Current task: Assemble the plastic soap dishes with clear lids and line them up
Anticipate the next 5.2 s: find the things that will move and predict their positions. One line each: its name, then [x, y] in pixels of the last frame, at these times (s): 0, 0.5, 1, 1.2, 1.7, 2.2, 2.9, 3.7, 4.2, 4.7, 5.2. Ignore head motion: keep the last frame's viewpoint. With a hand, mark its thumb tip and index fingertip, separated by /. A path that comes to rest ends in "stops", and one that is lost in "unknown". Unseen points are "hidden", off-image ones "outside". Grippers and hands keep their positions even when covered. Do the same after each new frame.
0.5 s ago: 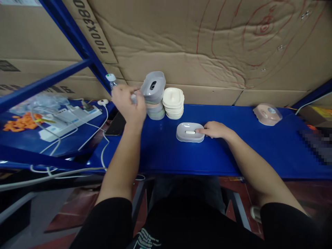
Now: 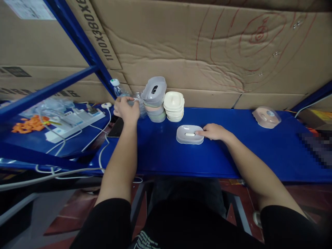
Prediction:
translucent grey slotted soap dish: [190, 134] [189, 134] [190, 135] [190, 135] [190, 135] [190, 136] [192, 130] [200, 122] [251, 116] [257, 117] [257, 117]
cream soap dish tray: [190, 138] [190, 138] [190, 138] [190, 138] [190, 138] [190, 140] [192, 132] [200, 124] hidden hidden hidden
clear plastic lid: [133, 102] [116, 73] [195, 116] [193, 117] [192, 128] [190, 131] [192, 127] [200, 119] [251, 114] [257, 114] [257, 114]
left hand: [137, 102]/[133, 101] [115, 91]/[124, 92] [177, 117]/[177, 120] [181, 115]/[182, 116] [184, 124]/[184, 124] [184, 127]/[182, 131] [186, 126]/[184, 128] [185, 124]/[181, 127] [186, 129]/[181, 125] [178, 115]/[177, 109] [173, 112]/[171, 107]
right hand: [194, 132]/[206, 139] [194, 132]/[206, 138] [205, 121]/[205, 119] [202, 117]/[208, 125] [197, 127]/[209, 139] [195, 133]/[207, 142] [197, 128]/[206, 134] [203, 128]/[200, 117] [248, 115]/[254, 111] [232, 110]/[236, 105] [211, 117]/[213, 111]

